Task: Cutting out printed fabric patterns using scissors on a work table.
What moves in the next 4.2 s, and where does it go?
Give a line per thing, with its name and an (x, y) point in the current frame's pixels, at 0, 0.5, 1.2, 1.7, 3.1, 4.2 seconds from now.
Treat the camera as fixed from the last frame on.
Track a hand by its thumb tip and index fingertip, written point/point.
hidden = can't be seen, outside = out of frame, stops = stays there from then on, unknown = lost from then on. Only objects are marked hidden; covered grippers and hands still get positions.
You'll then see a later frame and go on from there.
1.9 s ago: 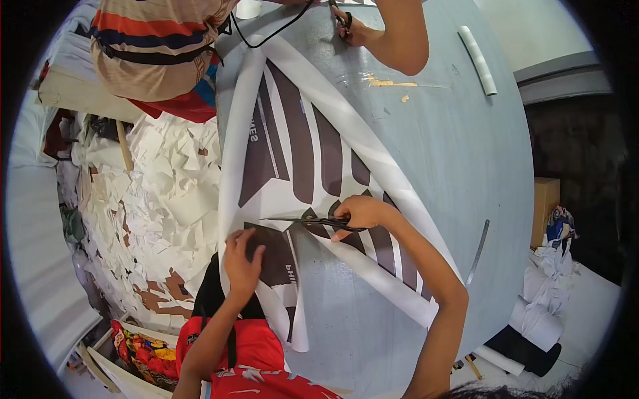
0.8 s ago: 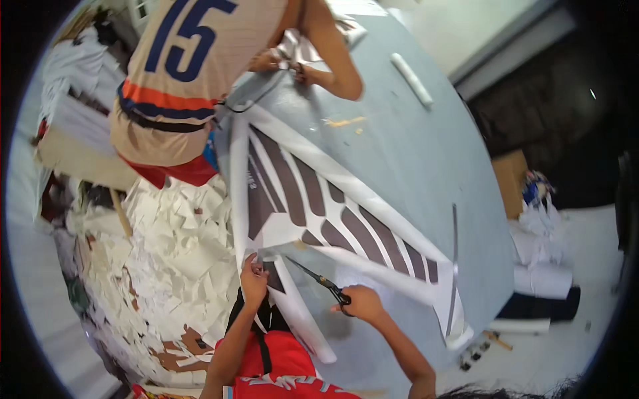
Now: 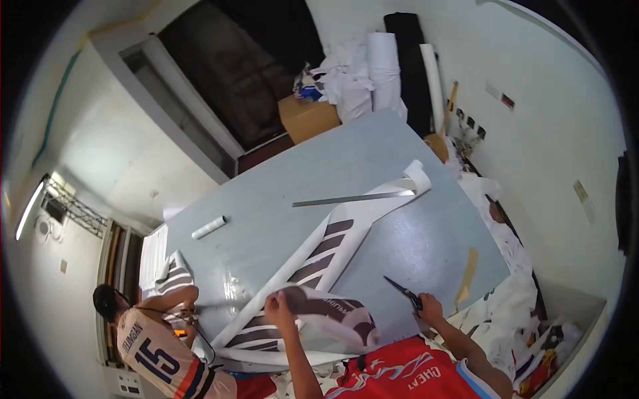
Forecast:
black scissors: (405, 292) (405, 294) (412, 298) (409, 305) (402, 314) (383, 278)
large stripe-printed sheet: (295, 279) (295, 279) (295, 279) (301, 292) (314, 291) (317, 295)
curled printed piece with lettering: (329, 312) (270, 265) (218, 237) stops
left hand: (277, 292)/(277, 294) (247, 292)/(249, 286) (235, 284)/(236, 278) (325, 294)/(323, 292) (384, 291)/(391, 299) (391, 307)/(390, 311)
right hand: (413, 310)/(418, 295) (412, 314)/(417, 298) (414, 315)/(424, 302) (405, 325)/(418, 322) (399, 329)/(411, 334) (378, 286)/(390, 294)

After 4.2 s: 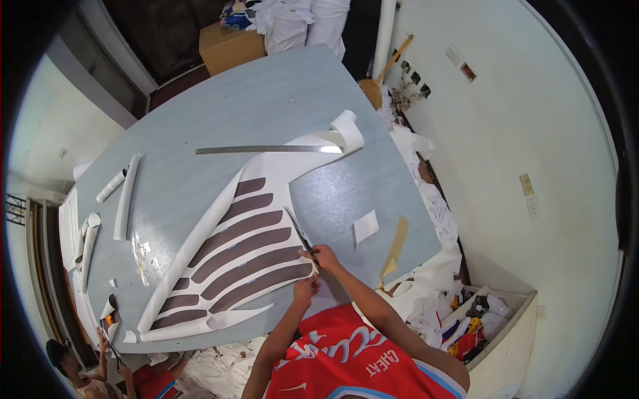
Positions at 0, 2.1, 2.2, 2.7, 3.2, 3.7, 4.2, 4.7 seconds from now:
black scissors: (305, 242) (251, 337) (251, 338) (237, 338) (241, 341) (236, 336) (226, 332) (221, 328)
large stripe-printed sheet: (235, 254) (209, 291) (208, 291) (208, 297) (205, 296) (205, 294) (207, 294) (204, 300)
left hand: (315, 274)/(315, 277) (224, 327)/(219, 321) (222, 326)/(216, 319) (223, 329)/(203, 302) (219, 328)/(201, 296) (220, 328)/(201, 296) (216, 324)/(199, 295) (215, 331)/(207, 317)
right hand: (299, 253)/(313, 261) (256, 352)/(272, 348) (253, 353)/(269, 349) (231, 349)/(249, 349) (234, 351)/(251, 351) (231, 347)/(244, 347) (220, 340)/(236, 344) (216, 337)/(229, 344)

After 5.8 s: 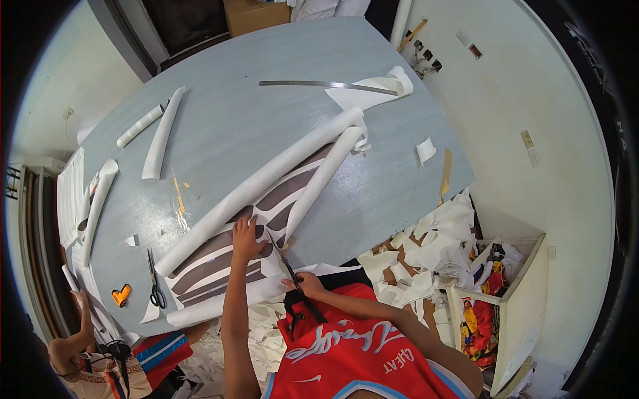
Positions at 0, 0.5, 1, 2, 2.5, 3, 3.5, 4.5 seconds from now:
black scissors: (290, 268) (281, 259) (271, 239) (270, 232) (264, 223) (262, 220) (264, 217) (250, 197)
large stripe-printed sheet: (260, 219) (256, 219) (250, 212) (238, 188) (238, 188) (226, 175) (231, 181) (227, 172)
left hand: (266, 242)/(255, 216) (266, 243)/(255, 215) (267, 243)/(244, 203) (246, 206)/(239, 184) (245, 207)/(239, 183) (224, 179)/(222, 167) (238, 192)/(223, 164) (236, 193)/(218, 157)
right hand: (282, 282)/(299, 287) (274, 271)/(290, 277) (264, 251)/(280, 258) (264, 248)/(282, 256) (256, 235)/(273, 244) (255, 234)/(275, 240) (257, 229)/(276, 235) (243, 208)/(263, 215)

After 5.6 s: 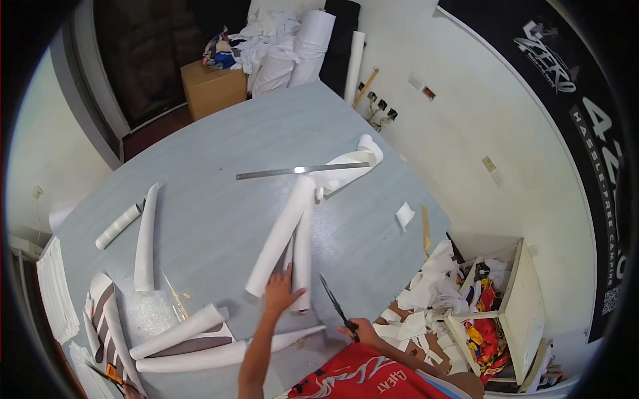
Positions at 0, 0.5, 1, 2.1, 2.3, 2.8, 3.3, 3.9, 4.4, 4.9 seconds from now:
black scissors: (340, 312) (332, 307) (348, 321) (338, 320) (340, 319) (334, 316) (327, 310) (313, 299) (310, 290) (312, 283)
curled stripe-printed piece: (287, 242) (294, 252) (301, 248) (277, 254) (288, 252) (293, 247) (278, 253) (282, 245) (276, 243) (268, 237)
left hand: (301, 289)/(289, 264) (270, 295)/(261, 280) (288, 296)/(284, 299) (299, 306)/(289, 290) (302, 304)/(298, 283) (302, 303)/(284, 281) (303, 304)/(286, 277) (300, 300)/(288, 271) (293, 286)/(277, 271) (270, 277)/(251, 256)
right hand: (337, 329)/(350, 334) (325, 314)/(337, 316) (352, 333)/(360, 332) (340, 330)/(353, 327) (339, 329)/(352, 327) (332, 326)/(346, 325) (319, 314)/(334, 313) (307, 304)/(322, 306) (307, 299)/(324, 298) (310, 292)/(325, 291)

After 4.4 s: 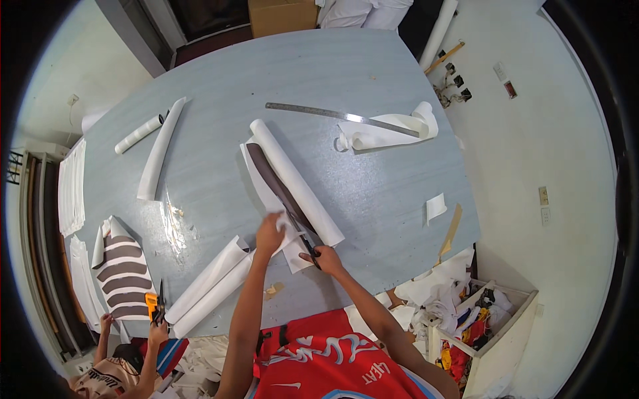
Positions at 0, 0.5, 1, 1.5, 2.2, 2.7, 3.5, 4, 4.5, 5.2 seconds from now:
black scissors: (309, 248) (314, 241) (301, 244) (305, 239) (293, 220) (276, 197) (324, 240) (368, 275) (361, 272) (361, 266)
curled stripe-printed piece: (291, 188) (286, 178) (285, 178) (285, 179) (285, 178) (279, 175) (289, 180) (293, 176) (251, 165) (237, 146)
white paper strip: hidden hidden hidden hidden hidden hidden (269, 205) (308, 277) stops
left hand: (293, 237)/(285, 216) (277, 218)/(266, 191) unknown
right hand: (301, 256)/(319, 262) (307, 250)/(324, 255) (293, 243)/(306, 261) (296, 250)/(314, 256) (285, 230)/(300, 236) (269, 207)/(280, 215) (312, 253)/(328, 257) (356, 288)/(363, 298) (349, 284)/(358, 291) (345, 280)/(357, 283)

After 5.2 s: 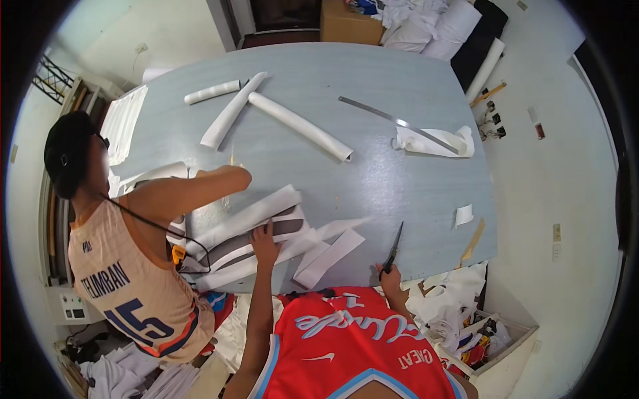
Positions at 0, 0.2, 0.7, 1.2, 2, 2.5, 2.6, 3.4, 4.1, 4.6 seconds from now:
black scissors: (392, 254) (392, 253) (389, 263) (352, 219) (361, 228) (342, 283) (343, 288) (335, 286) (330, 281) (318, 273)
large stripe-printed sheet: (250, 239) (261, 239) (304, 219) (326, 204) (301, 190) (329, 196) (325, 198) (325, 211) (322, 207) hidden
left hand: (281, 243)/(267, 222) (300, 245)/(285, 218) (339, 211)/(319, 192) (337, 194)/(328, 183) (281, 186)/(274, 155) (305, 236)/(309, 208) (306, 243)/(305, 211) (312, 258)/(298, 215) (311, 257)/(295, 214) unknown
right hand: (376, 265)/(385, 271) (377, 263)/(386, 270) (371, 277)/(382, 272) (337, 224)/(339, 226) (345, 245)/(359, 246) (339, 299)/(350, 298) (342, 305)/(353, 304) (332, 301)/(346, 304) (324, 294)/(337, 298) (311, 280)/(321, 289)

